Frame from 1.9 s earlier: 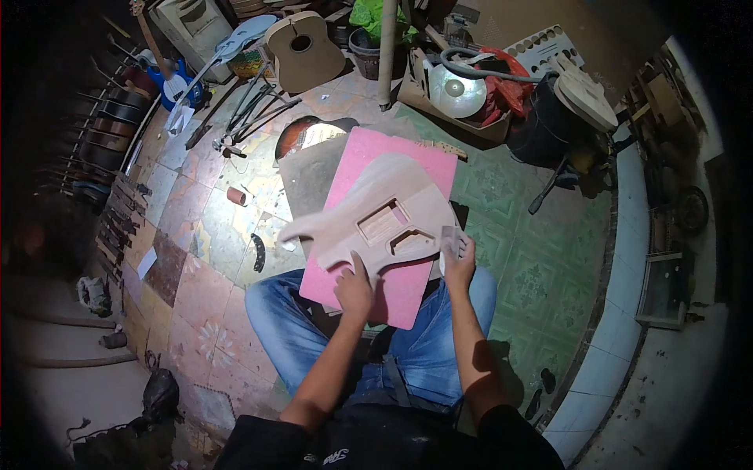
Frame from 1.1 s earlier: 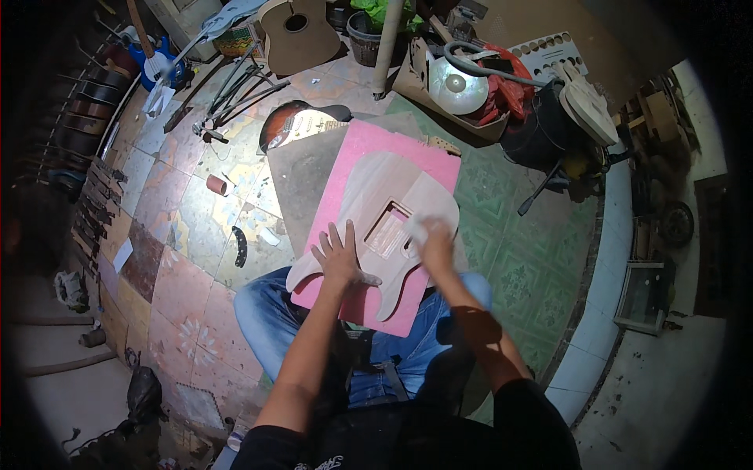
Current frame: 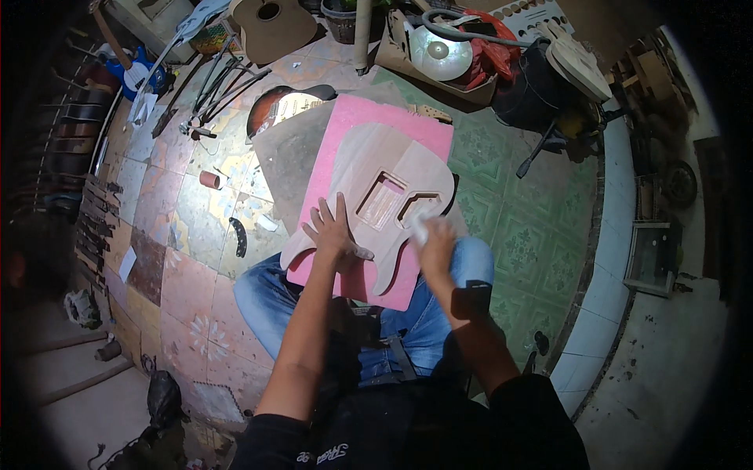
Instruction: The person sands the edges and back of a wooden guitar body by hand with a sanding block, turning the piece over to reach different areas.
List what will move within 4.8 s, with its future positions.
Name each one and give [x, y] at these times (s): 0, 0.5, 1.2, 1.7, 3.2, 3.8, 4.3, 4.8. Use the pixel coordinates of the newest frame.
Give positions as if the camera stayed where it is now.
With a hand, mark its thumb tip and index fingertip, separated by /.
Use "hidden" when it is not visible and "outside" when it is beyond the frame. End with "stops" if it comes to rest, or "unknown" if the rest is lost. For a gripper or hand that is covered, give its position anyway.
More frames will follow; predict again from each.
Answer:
sanding block with sandpaper: [418, 228] [383, 276] [379, 293] [391, 249] [455, 220] [442, 215] [449, 211] [454, 204]
right hand: [415, 241]/[424, 225] [389, 288]/[382, 270] [384, 308]/[376, 293] [395, 260]/[393, 242] [457, 205]/[456, 203] [450, 203]/[445, 198] [465, 202]/[457, 197] [465, 198]/[456, 187]

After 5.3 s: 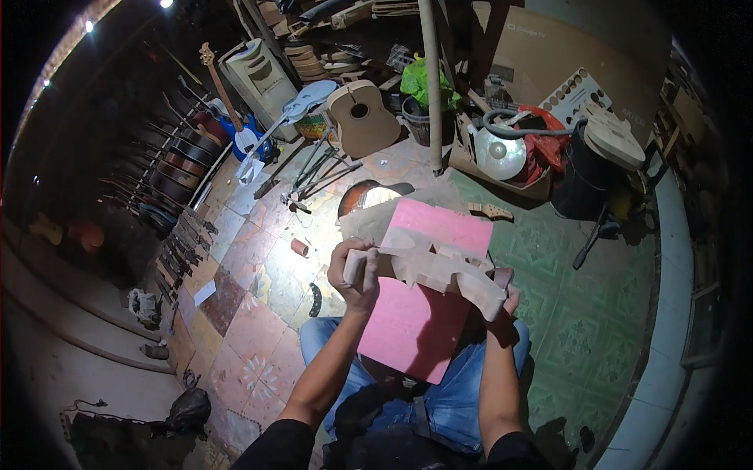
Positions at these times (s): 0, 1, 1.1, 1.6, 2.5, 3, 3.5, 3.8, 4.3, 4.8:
unfinished wooden electric guitar body: [426, 266] [419, 302] [423, 298] [437, 302] [455, 292] [441, 289] [420, 289] [435, 284] [441, 280] [442, 279]
sanding block with sandpaper: [504, 282] [429, 266] [434, 269] [454, 279] [478, 270] [460, 332] [457, 320] [429, 319] stops
left hand: [370, 249]/[361, 243] [431, 316]/[408, 250] [431, 314]/[405, 243] [438, 316]/[404, 232] [451, 311]/[411, 225] [431, 316]/[396, 232] [389, 276]/[389, 284] [390, 289]/[392, 298] [395, 299]/[395, 299] [398, 295]/[395, 295]
right hand: [509, 286]/[497, 271] [423, 301]/[441, 269] [425, 299]/[443, 268] [444, 288]/[454, 263] [476, 291]/[482, 271] [464, 335]/[464, 324] [454, 328]/[457, 302] [430, 332]/[431, 308] [436, 331]/[436, 307] [434, 335]/[440, 313]

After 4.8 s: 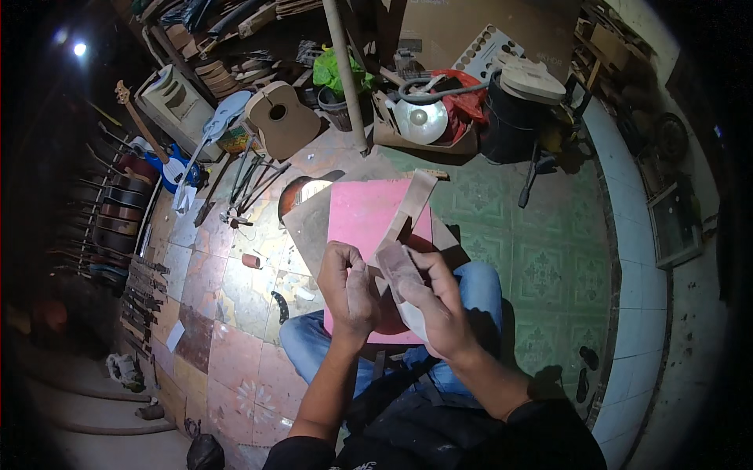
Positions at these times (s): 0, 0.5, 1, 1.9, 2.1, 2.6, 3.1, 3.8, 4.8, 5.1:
unfinished wooden electric guitar body: [394, 233] [389, 234] [375, 248] [403, 220] [398, 217] [395, 215] [361, 228] [372, 256] [392, 257] [388, 269]
sanding block with sandpaper: [400, 273] [391, 275] [443, 249] [425, 234] [424, 207] [418, 173] [432, 293] [428, 251] [424, 224] [435, 231]
left hand: [358, 259]/[355, 262] [351, 260]/[351, 262] [323, 243]/[338, 247] [377, 184]/[404, 190] [371, 178]/[397, 183] [357, 182]/[381, 191] [347, 210]/[320, 184] [353, 271]/[335, 259] [403, 284]/[383, 275] [418, 310]/[403, 301]
right hand: [404, 286]/[403, 266] [398, 286]/[397, 262] [431, 251]/[433, 231] [419, 250]/[431, 222] [411, 238]/[426, 210] [396, 207]/[418, 178] [423, 294]/[434, 275] [420, 265]/[429, 240] [423, 244]/[420, 218] [428, 256]/[421, 228]

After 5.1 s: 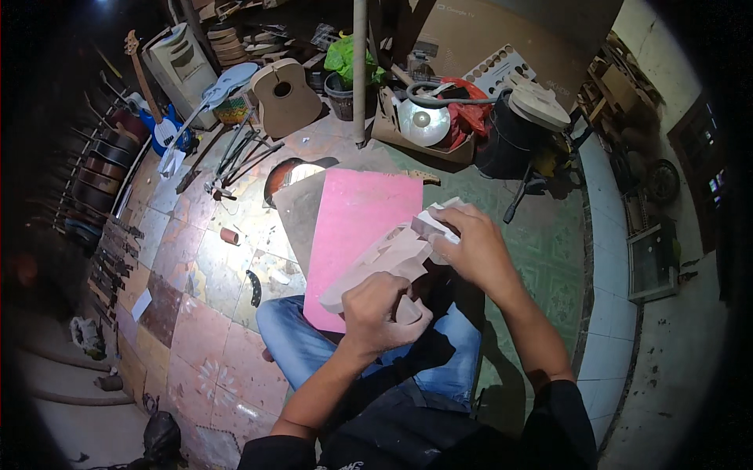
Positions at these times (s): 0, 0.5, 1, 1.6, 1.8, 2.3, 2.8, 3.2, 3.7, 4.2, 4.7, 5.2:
unfinished wooden electric guitar body: [388, 258] [387, 257] [379, 255] [370, 236] [365, 234] [349, 244] [365, 240] [371, 242] [371, 255] [367, 251] [381, 256] [337, 245]
sanding block with sandpaper: [437, 228] [441, 226] [414, 233] [422, 262] [403, 280] [382, 291] [350, 294] [372, 289] [379, 295] [426, 293] [428, 307] [416, 312]
left hand: [413, 303]/[401, 292] [417, 305]/[404, 295] [381, 286]/[368, 279] [330, 268]/[317, 264] [324, 263]/[308, 260] [302, 261]/[285, 262] [308, 273]/[303, 266] [324, 282]/[320, 277] [319, 294]/[311, 290] [352, 310]/[328, 275] [378, 311]/[357, 277] [295, 278]/[278, 263]
right hand: [427, 251]/[423, 223] [435, 251]/[434, 223] [411, 249]/[413, 223] [418, 260]/[423, 242] [394, 276]/[403, 260] [377, 292]/[384, 269] [354, 304]/[356, 271] [374, 296]/[369, 274] [371, 310]/[369, 282] [425, 294]/[432, 276] [429, 302]/[426, 291] [421, 303]/[413, 298]

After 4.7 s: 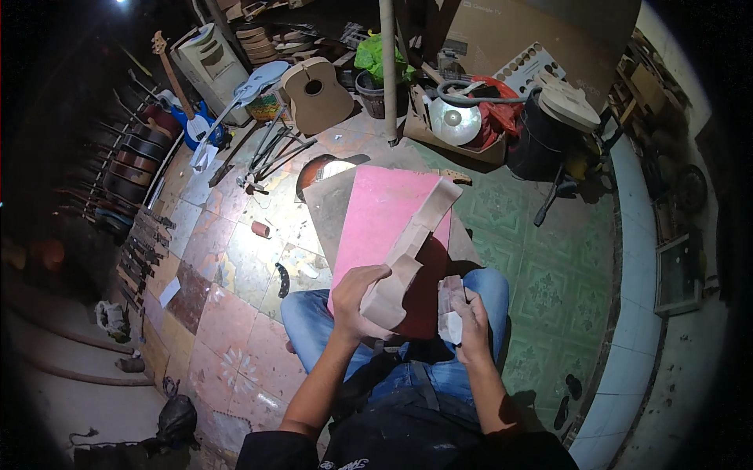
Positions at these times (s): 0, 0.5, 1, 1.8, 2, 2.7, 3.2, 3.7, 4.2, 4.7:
unfinished wooden electric guitar body: [406, 253] [364, 240] [353, 231] [384, 237] [387, 250] [377, 256] [411, 245] [407, 226] [401, 239] [398, 241]
sanding block with sandpaper: [452, 307] [440, 311] [426, 299] [456, 285] [484, 277] [468, 251] [394, 183] [449, 141] [442, 184] [435, 187]
left hand: [400, 307]/[382, 272] [321, 269]/[306, 254] [289, 241]/[273, 238] [358, 258]/[331, 231] [348, 244]/[323, 226] [358, 202]/[337, 187] [391, 207]/[399, 190] [403, 272]/[386, 261] [374, 267]/[360, 252] [376, 271]/[363, 255]
right hand: [454, 302]/[452, 291] [446, 302]/[439, 297] [426, 290]/[422, 290] [469, 276]/[455, 273] [501, 272]/[486, 262] [471, 269]/[474, 223] [410, 207]/[399, 164] [443, 149]/[446, 126] [434, 207]/[440, 175] [426, 210]/[433, 182]

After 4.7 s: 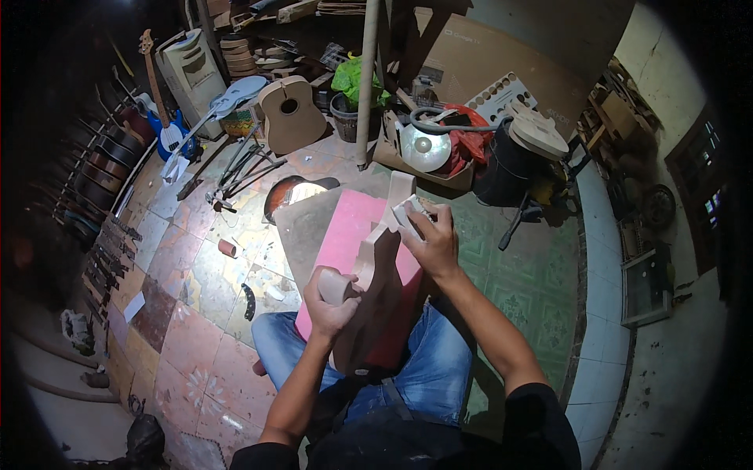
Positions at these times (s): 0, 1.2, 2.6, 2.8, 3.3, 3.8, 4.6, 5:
sanding block with sandpaper: [411, 216] [414, 235] [419, 235] [419, 216] [417, 219] [424, 231] [421, 233] [426, 211]
left hand: [352, 296]/[339, 280] [373, 295]/[357, 282] [375, 288]/[360, 274] [375, 292]/[360, 278] [377, 296]/[362, 282] [373, 293]/[357, 277] [380, 304]/[366, 284] [371, 303]/[355, 286]
right hand: [400, 237]/[409, 211] [408, 236]/[417, 213] [412, 233]/[418, 212] [413, 235]/[422, 209] [416, 233]/[422, 211] [423, 232]/[425, 212] [417, 237]/[418, 212] [420, 229]/[426, 203]

